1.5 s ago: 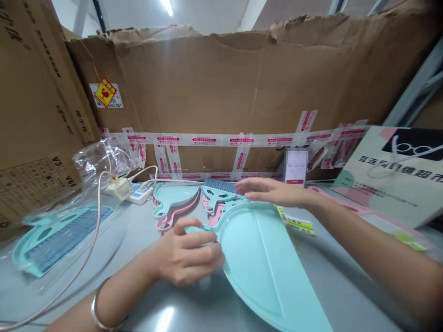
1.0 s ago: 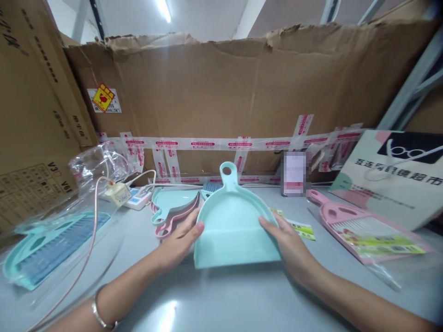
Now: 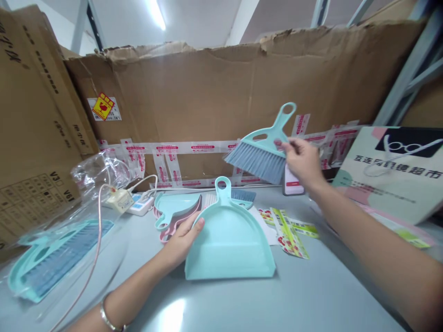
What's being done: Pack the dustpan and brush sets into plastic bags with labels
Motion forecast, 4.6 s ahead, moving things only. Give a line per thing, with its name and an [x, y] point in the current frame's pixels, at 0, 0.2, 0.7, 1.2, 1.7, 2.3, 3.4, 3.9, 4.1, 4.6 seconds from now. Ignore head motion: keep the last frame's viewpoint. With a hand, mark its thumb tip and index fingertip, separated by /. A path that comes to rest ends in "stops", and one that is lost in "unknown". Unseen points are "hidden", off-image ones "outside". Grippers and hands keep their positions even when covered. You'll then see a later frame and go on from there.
mint green dustpan: [228, 242] [227, 240] [228, 245] [238, 254] [245, 259] [254, 270] [243, 261] [241, 256] [238, 248] [223, 228]
mint hand brush with blue bristles: [263, 152] [279, 191] [240, 236] [244, 242] [246, 249] [256, 256] [246, 248] [246, 246] [242, 238] [227, 219]
green and yellow label card: [287, 233] [287, 233] [287, 233] [287, 233] [287, 233] [287, 233] [287, 233] [300, 233] [315, 217] [268, 221]
left hand: [205, 218]/[212, 211] [205, 217]/[208, 212] [220, 235]/[215, 211] [220, 234]/[221, 217] [223, 234]/[221, 214] [231, 244]/[230, 217] [224, 235]/[223, 216] [222, 232]/[222, 214] [218, 226]/[217, 208] [210, 217]/[202, 198]
right hand: [280, 145]/[273, 145] [278, 169]/[274, 171] [251, 211]/[248, 214] [244, 212]/[238, 214] [239, 216]/[235, 225] [241, 217]/[241, 222] [273, 209]/[277, 202] [276, 217]/[281, 209] [280, 197]/[290, 196] [253, 206]/[265, 201]

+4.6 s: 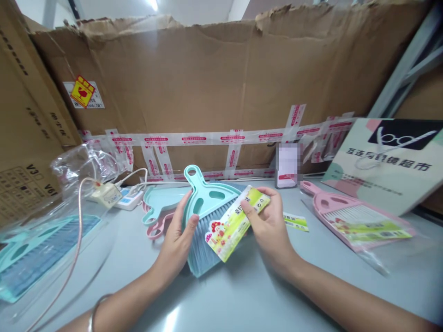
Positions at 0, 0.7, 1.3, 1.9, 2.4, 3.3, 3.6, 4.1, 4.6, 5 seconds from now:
mint green dustpan: [211, 223] [211, 215] [223, 216] [231, 218] [228, 238] [241, 209] [240, 209] [226, 208] [225, 216] [223, 206]
mint hand brush with blue bristles: [211, 215] [207, 206] [219, 207] [226, 209] [218, 223] [235, 199] [236, 199] [223, 199] [222, 208] [220, 199]
green and yellow label card: hidden [220, 214] [231, 223] [263, 227] [268, 244] [282, 215] [272, 214] [238, 209] [231, 217] [228, 202]
clear plastic bag: [84, 165] [84, 165] [84, 165] [71, 162] [160, 182] [213, 182] [226, 185] [216, 185] [223, 206] [223, 204]
left hand: [197, 212]/[191, 192] [202, 218]/[178, 189] [194, 214]/[178, 186] [134, 152]/[127, 168] [177, 204]/[182, 177] [198, 232]/[188, 198] [231, 218]/[217, 200] [214, 214]/[204, 199] [209, 217]/[206, 210] [209, 213]/[208, 206]
right hand: [242, 200]/[255, 195] [260, 210]/[289, 204] [230, 221]/[223, 208] [237, 218]/[233, 200] [238, 229]/[228, 216] [245, 213]/[241, 199] [243, 216]/[240, 201] [251, 199]/[252, 196] [242, 209]/[235, 209] [245, 216]/[243, 204]

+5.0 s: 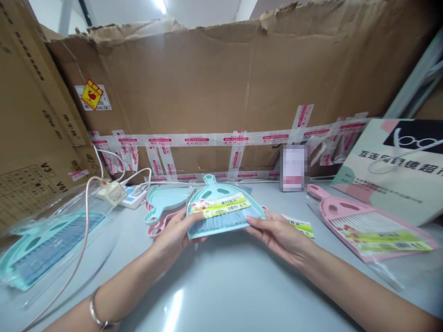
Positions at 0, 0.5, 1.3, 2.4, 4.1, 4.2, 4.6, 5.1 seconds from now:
mint green dustpan: [221, 208] [225, 199] [230, 196] [215, 186] [315, 193] [332, 199] [368, 224] [377, 228]
mint hand brush with blue bristles: [219, 201] [223, 194] [228, 190] [213, 179] [311, 183] [326, 188] [359, 215] [366, 219]
green and yellow label card: [220, 207] [224, 196] [231, 194] [218, 188] [323, 196] [339, 202] [381, 227] [389, 232]
clear plastic bag: [220, 207] [225, 203] [230, 200] [218, 194] [315, 194] [332, 199] [370, 226] [381, 232]
left hand: [207, 214]/[208, 208] [205, 209]/[203, 211] [192, 228]/[194, 230] [196, 217]/[191, 207] [194, 214]/[182, 194] [194, 214]/[184, 194] [199, 214]/[202, 205] [186, 212]/[189, 210]
right hand: [244, 219]/[242, 207] [247, 206]/[252, 215] [251, 205]/[255, 211] [251, 271]/[247, 191] [348, 195]/[341, 190] [348, 195]/[341, 190] [406, 221]/[411, 222] [428, 203]/[435, 188]

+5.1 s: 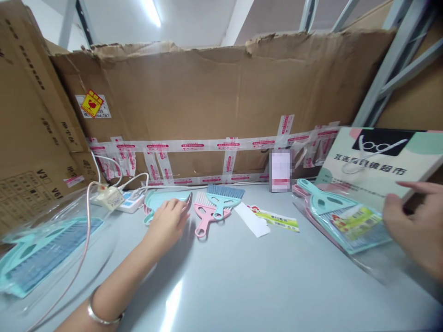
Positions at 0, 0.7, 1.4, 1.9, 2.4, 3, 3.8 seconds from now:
mint green dustpan: [166, 199] [174, 197] [244, 279] [224, 242] [224, 266] [201, 256] [220, 271]
mint hand brush with blue bristles: [224, 197] [224, 197] [224, 197] [230, 197] [235, 197] [227, 234] [218, 243]
left hand: [184, 212]/[187, 211] [163, 206]/[169, 208] [198, 239]/[207, 246] [203, 203]/[207, 195] [205, 218]/[211, 208] [196, 203]/[204, 200] [210, 217]/[209, 218]
right hand: [381, 195]/[386, 183] [272, 198]/[266, 193] [238, 202]/[232, 205] [237, 201]/[231, 200] [234, 209]/[233, 211] [232, 201]/[227, 198] [221, 214]/[213, 212]

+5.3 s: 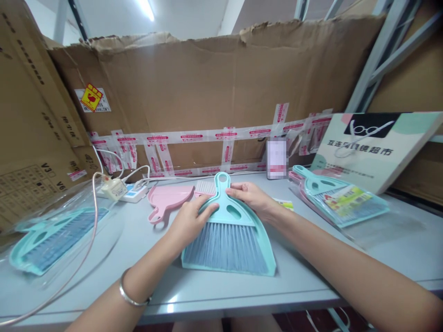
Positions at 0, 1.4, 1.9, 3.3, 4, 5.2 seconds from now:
mint green dustpan: [228, 236] [217, 225] [218, 222] [216, 192] [222, 188] [224, 200]
mint hand brush with blue bristles: [226, 227] [215, 216] [216, 211] [212, 185] [218, 181] [218, 191]
green and yellow label card: [283, 205] [261, 169] [225, 225] [221, 192] [227, 185] [229, 190]
clear plastic bag: [69, 219] [69, 219] [69, 219] [69, 219] [59, 178] [165, 196]
left hand: [218, 204]/[218, 201] [207, 195]/[205, 199] [204, 191]/[206, 200] [196, 184]/[177, 169] [48, 172]/[49, 185] [162, 190]/[163, 194]
right hand: [221, 192]/[219, 195] [264, 169]/[267, 171] [219, 221]/[230, 220] [224, 187]/[224, 180] [229, 182]/[229, 174] [229, 185]/[225, 180]

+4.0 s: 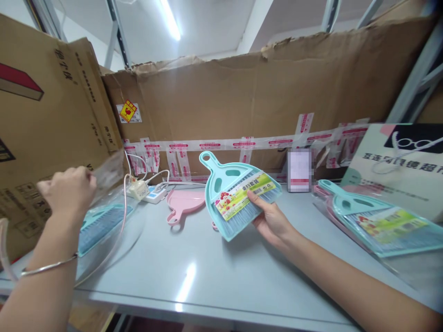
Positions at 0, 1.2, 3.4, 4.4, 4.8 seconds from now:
mint green dustpan: [239, 196] [240, 208] [217, 212] [215, 200] [217, 199]
mint hand brush with blue bristles: [235, 189] [234, 199] [214, 203] [215, 193] [216, 193]
green and yellow label card: [244, 195] [245, 199] [221, 217] [216, 201] [219, 197]
clear plastic bag: [104, 177] [184, 200] [202, 196] [215, 200] [217, 205]
left hand: [96, 172]/[96, 182] [181, 193]/[182, 197] [210, 219]/[205, 210] [200, 212]/[199, 209] [213, 229]/[198, 197]
right hand: [246, 191]/[246, 183] [246, 194]/[241, 189] [243, 196]/[243, 198] [236, 214]/[231, 204] [239, 203]/[242, 209]

